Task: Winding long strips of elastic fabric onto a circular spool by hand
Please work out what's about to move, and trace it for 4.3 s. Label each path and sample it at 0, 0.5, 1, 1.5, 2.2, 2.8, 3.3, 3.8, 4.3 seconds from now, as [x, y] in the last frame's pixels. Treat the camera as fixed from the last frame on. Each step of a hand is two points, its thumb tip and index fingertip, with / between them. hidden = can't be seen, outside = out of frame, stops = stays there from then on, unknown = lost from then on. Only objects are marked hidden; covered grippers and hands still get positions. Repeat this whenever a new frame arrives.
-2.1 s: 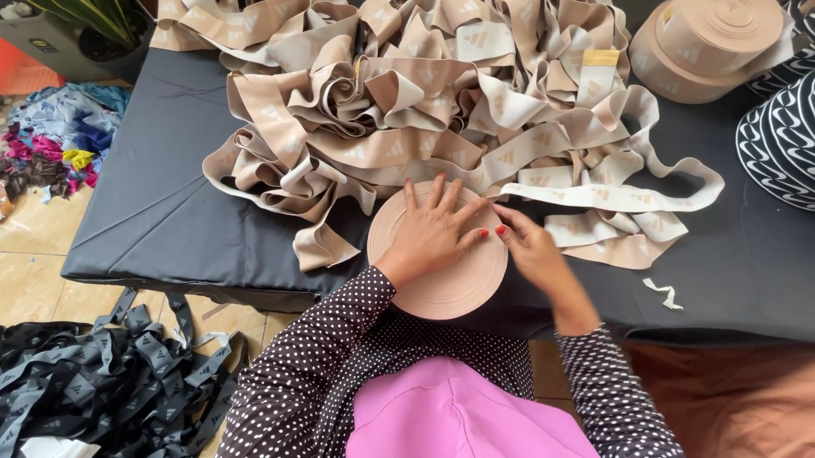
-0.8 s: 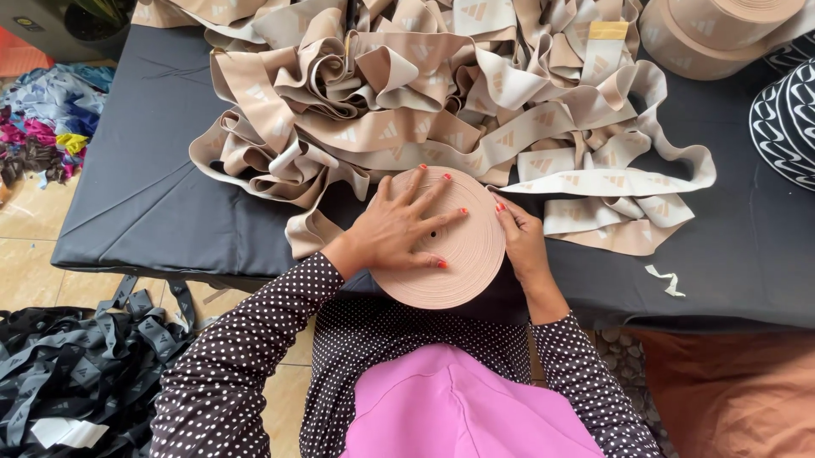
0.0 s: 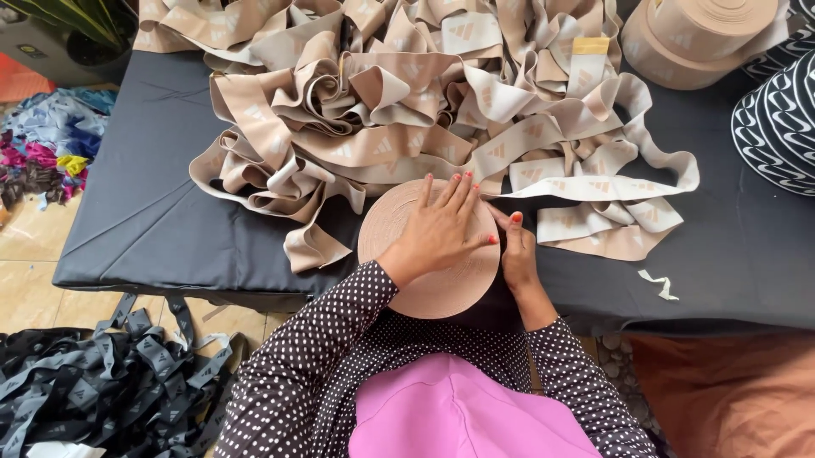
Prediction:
loose beige elastic strip: [592, 188] [591, 189] [591, 188] [584, 186] [580, 184] [575, 183] [576, 186] [568, 180] [565, 174]
left hand: [501, 240]/[477, 187] [528, 274]/[505, 206] [451, 238]/[413, 186] [440, 254]/[425, 196] [446, 242]/[443, 194] [501, 290]/[485, 223] [441, 249]/[412, 201] [431, 255]/[431, 198] [437, 246]/[437, 199]
right hand: [516, 210]/[481, 200] [542, 212]/[489, 201] [496, 213]/[483, 199] stops

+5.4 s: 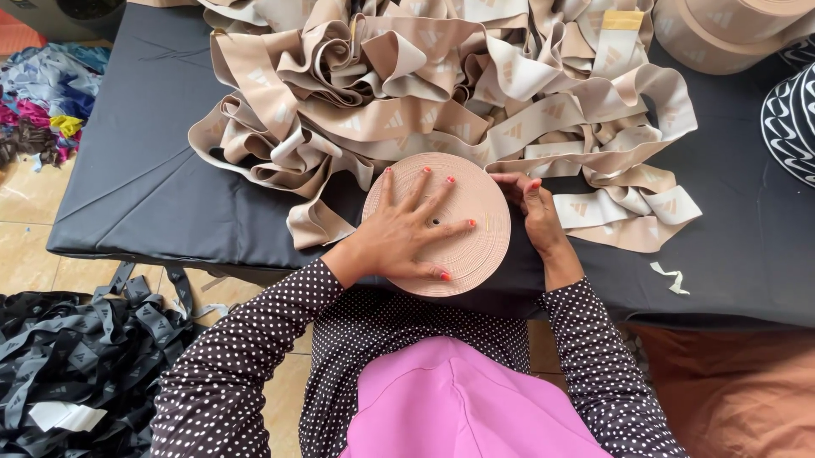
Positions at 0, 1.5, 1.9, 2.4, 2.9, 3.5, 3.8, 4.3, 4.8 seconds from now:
loose beige elastic strip: [586, 163] [587, 156] [587, 153] [585, 151] [585, 145] [577, 145] stops
left hand: [451, 284]/[472, 226] [490, 295]/[493, 218] [471, 285]/[484, 217] [471, 254]/[453, 189] [457, 266]/[462, 196] [446, 266]/[471, 203] [465, 252]/[466, 201] [472, 283]/[480, 219] [452, 291]/[479, 231]
right hand: [539, 180]/[491, 176] [511, 187]/[489, 173] [509, 184]/[489, 171] [509, 193]/[487, 169] [514, 188]/[488, 170] [520, 184]/[484, 169] [522, 187]/[484, 167] [523, 191]/[487, 167] [514, 177]/[493, 169]

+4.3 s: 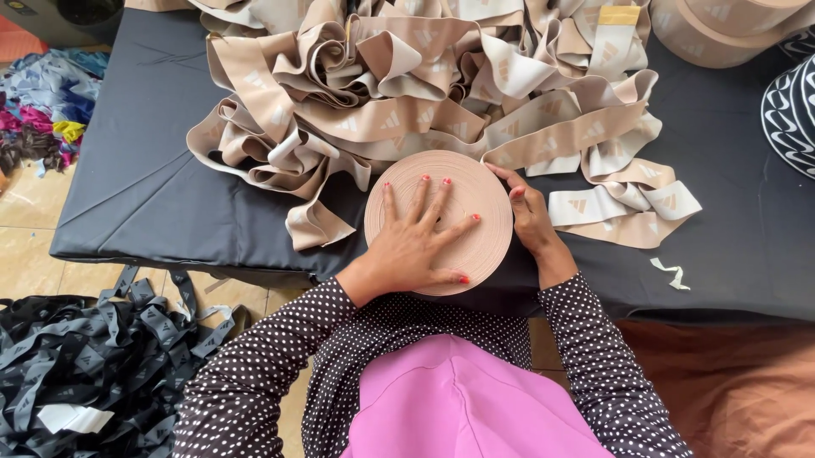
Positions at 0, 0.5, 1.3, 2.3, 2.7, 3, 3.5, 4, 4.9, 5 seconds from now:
loose beige elastic strip: [573, 137] [571, 139] [569, 143] [570, 141] [567, 141] [567, 141] [563, 142] [560, 144] [553, 160] [553, 161]
left hand: [470, 282]/[478, 218] [450, 291]/[477, 230] [511, 224]/[481, 156] [449, 228]/[411, 172] [446, 237]/[420, 169] [444, 238]/[426, 168] [441, 236]/[443, 165] [463, 251]/[439, 187] [437, 260]/[456, 193] [444, 254]/[458, 190]
right hand: [520, 189]/[484, 165] [511, 175]/[490, 168] [527, 170]/[493, 175] [545, 170]/[494, 168] [515, 174]/[489, 168] stops

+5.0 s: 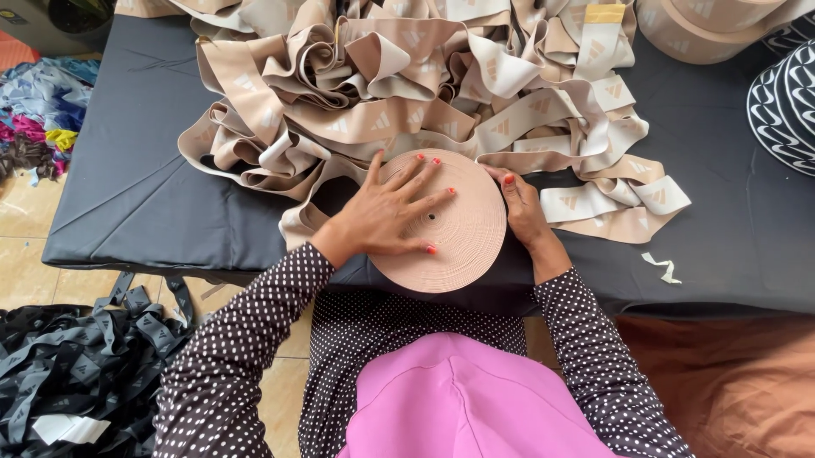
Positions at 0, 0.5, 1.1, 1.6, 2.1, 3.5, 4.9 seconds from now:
loose beige elastic strip: [545, 159] [542, 160] [541, 160] [539, 161] [539, 161] [530, 151] [521, 135]
left hand: [439, 255]/[451, 190] [512, 239]/[499, 169] [524, 287]/[514, 211] [482, 231]/[449, 170] [461, 225]/[428, 167] [451, 225]/[431, 166] [461, 251]/[443, 179]
right hand: [508, 175]/[479, 167] [531, 171]/[483, 169] [532, 167]/[482, 165] [530, 171]/[483, 167] [520, 172]/[482, 165] [506, 172]/[479, 164] [510, 185]/[477, 164]

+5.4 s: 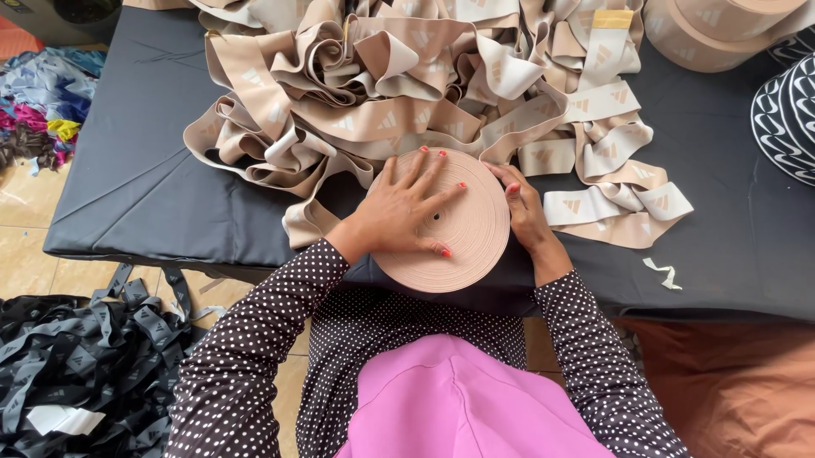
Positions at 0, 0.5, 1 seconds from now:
left hand: [452, 261]/[464, 186] [457, 242]/[448, 187] [448, 253]/[454, 191]

